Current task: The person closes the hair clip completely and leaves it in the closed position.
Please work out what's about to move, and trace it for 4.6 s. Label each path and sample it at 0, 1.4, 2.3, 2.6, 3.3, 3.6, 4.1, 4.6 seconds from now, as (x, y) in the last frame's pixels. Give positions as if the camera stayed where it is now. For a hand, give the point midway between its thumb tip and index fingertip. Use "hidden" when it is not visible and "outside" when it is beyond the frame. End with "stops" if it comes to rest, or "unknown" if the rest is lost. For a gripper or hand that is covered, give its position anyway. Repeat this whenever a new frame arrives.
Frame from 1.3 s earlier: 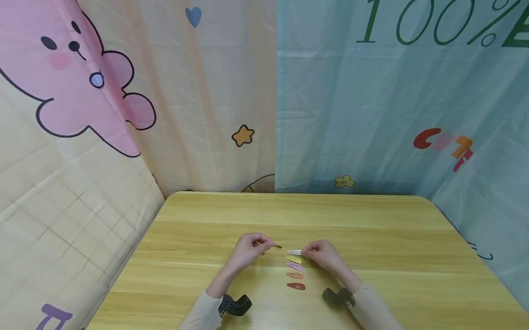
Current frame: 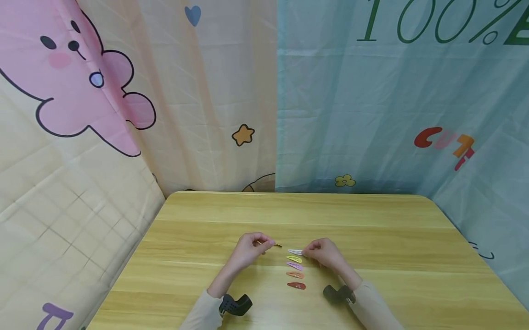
right hand: (303, 255) (309, 248) (310, 241) (309, 241) (306, 244) (305, 245) (303, 247) (294, 247)

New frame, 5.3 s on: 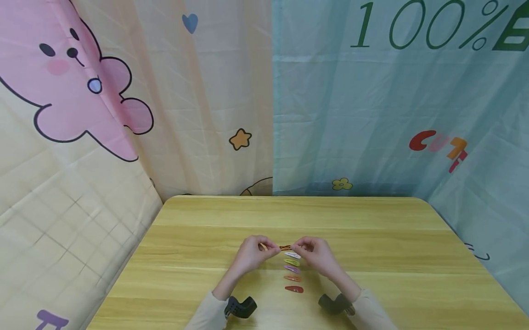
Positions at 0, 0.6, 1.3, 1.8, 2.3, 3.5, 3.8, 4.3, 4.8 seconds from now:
left hand: (277, 252) (278, 248) (275, 250) (275, 250) (274, 251) (275, 249) (275, 248) (275, 248) (268, 241)

